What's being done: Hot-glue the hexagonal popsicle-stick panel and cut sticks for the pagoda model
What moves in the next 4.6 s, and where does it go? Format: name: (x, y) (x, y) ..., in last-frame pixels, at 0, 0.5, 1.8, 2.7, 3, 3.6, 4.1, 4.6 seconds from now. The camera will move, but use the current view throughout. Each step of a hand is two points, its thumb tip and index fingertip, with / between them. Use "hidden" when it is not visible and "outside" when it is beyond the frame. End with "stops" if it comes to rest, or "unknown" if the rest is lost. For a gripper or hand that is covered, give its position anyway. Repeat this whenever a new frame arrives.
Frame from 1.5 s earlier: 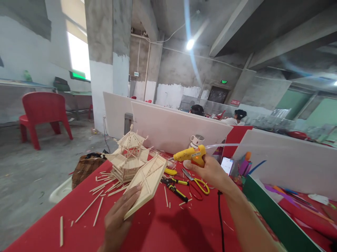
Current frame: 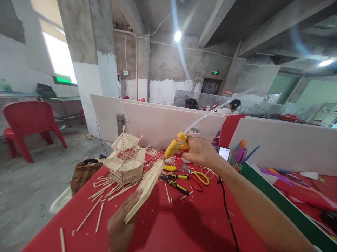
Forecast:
hexagonal wooden stick panel: (146, 187) (146, 187) (147, 188) (145, 190) (145, 188) (154, 176) (155, 170) (152, 166)
yellow hot glue gun: (177, 145) (177, 145) (177, 147) (179, 148) (181, 149) (173, 159) (187, 152) (181, 138)
left hand: (136, 207)/(141, 198) (135, 208)/(140, 198) (136, 208)/(140, 198) (137, 207)/(139, 201) (139, 203)/(137, 201) (146, 178)/(142, 172) (148, 170)/(146, 167) (150, 162)/(147, 160)
right hand: (185, 152)/(184, 147) (187, 153)/(184, 147) (185, 154)/(182, 147) (186, 155)/(183, 147) (187, 156)/(186, 150) (172, 172)/(171, 159) (187, 159)/(185, 158) (180, 145)/(187, 138)

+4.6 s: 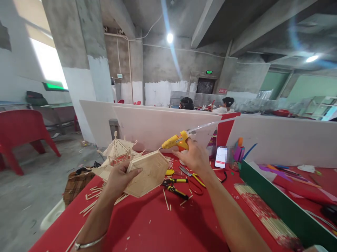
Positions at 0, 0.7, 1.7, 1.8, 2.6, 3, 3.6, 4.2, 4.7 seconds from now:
left hand: (144, 170)/(141, 168) (143, 168)/(140, 172) (141, 169)/(136, 175) (142, 168)/(136, 176) (142, 169)/(137, 175) (141, 168)/(136, 175) (142, 170)/(142, 171) (142, 169)/(142, 171) (142, 169)/(140, 173)
right hand: (175, 150)/(182, 141) (180, 146)/(180, 137) (180, 146)/(180, 138) (180, 146)/(179, 138) (181, 148)/(181, 139) (182, 148)/(181, 140) (182, 147)/(181, 139) (182, 148)/(182, 139) (184, 149)/(183, 141)

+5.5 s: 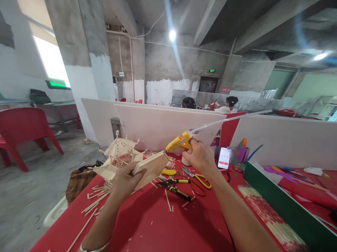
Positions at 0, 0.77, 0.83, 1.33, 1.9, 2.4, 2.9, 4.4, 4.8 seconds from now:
hexagonal wooden stick panel: (148, 172) (151, 172) (152, 172) (144, 185) (133, 192) (136, 190) (146, 188) (145, 179) (143, 179)
yellow hot glue gun: (180, 142) (183, 146) (183, 146) (186, 150) (183, 157) (177, 160) hidden (175, 145) (173, 143)
left hand: (145, 170)/(143, 173) (146, 171)/(142, 171) (146, 171)/(142, 172) (134, 184)/(132, 179) (117, 195)/(115, 186) (126, 190)/(123, 185) (149, 181)/(147, 183) (138, 184)/(137, 180) (137, 185)/(136, 182)
right hand: (186, 150)/(187, 142) (176, 161)/(181, 152) (176, 161)/(181, 152) (184, 164)/(186, 159) (177, 171)/(180, 164) (173, 175)/(175, 166) unknown

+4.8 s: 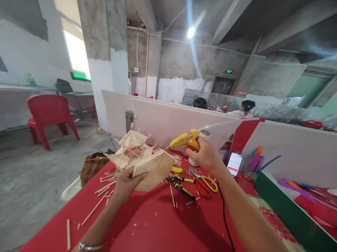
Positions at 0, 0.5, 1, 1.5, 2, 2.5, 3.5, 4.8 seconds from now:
yellow hot glue gun: (185, 140) (182, 140) (182, 140) (183, 141) (183, 141) (184, 141) (184, 142) (195, 149)
left hand: (147, 175)/(145, 173) (147, 175)/(146, 173) (148, 175)/(145, 174) (148, 176)/(146, 174) (148, 176)/(146, 175) (148, 176)/(146, 175) (147, 176)/(145, 175) (144, 182)/(153, 178)
right hand: (187, 148)/(190, 143) (186, 148)/(190, 142) (187, 148)/(190, 142) (188, 148)/(191, 143) (188, 148)/(191, 144) (189, 149)/(192, 143) (190, 150)/(192, 144) (204, 157)/(204, 151)

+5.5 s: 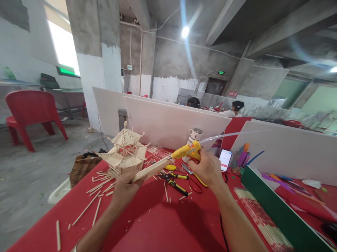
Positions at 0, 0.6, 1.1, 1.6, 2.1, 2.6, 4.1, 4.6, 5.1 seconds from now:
hexagonal wooden stick panel: (152, 170) (152, 171) (154, 174) (158, 175) (158, 181) (158, 170) (159, 160) stops
yellow hot glue gun: (187, 150) (187, 151) (186, 159) (184, 159) (183, 160) (186, 153) (176, 155) stops
left hand: (143, 177)/(142, 183) (144, 177)/(142, 181) (149, 174)/(148, 173) (152, 176)/(153, 176) (154, 177)/(154, 177) (155, 166)/(150, 168) (156, 156)/(155, 157) stops
right hand: (191, 158)/(195, 153) (190, 159)/(193, 156) (187, 166)/(190, 162) (186, 166)/(191, 162) (185, 168)/(189, 163) (186, 156)/(187, 157) (171, 159)/(173, 162) stops

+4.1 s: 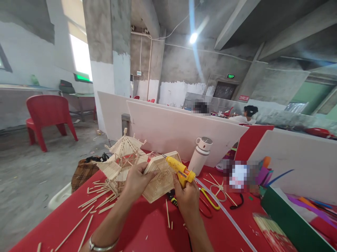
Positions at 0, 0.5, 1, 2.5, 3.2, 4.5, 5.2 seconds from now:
yellow hot glue gun: (181, 170) (180, 170) (180, 170) (199, 172) (195, 171) (191, 170) (191, 170)
left hand: (158, 171)/(156, 171) (158, 172)/(156, 172) (158, 172)/(156, 172) (156, 176)/(150, 179) (160, 178)/(151, 182) (159, 177)/(154, 181) (159, 178)/(155, 182)
right hand: (175, 176)/(178, 177) (174, 176)/(176, 177) (173, 176)/(175, 177) (206, 174)/(204, 187) (203, 173)/(198, 185) (198, 172)/(194, 187) (197, 173)/(194, 185)

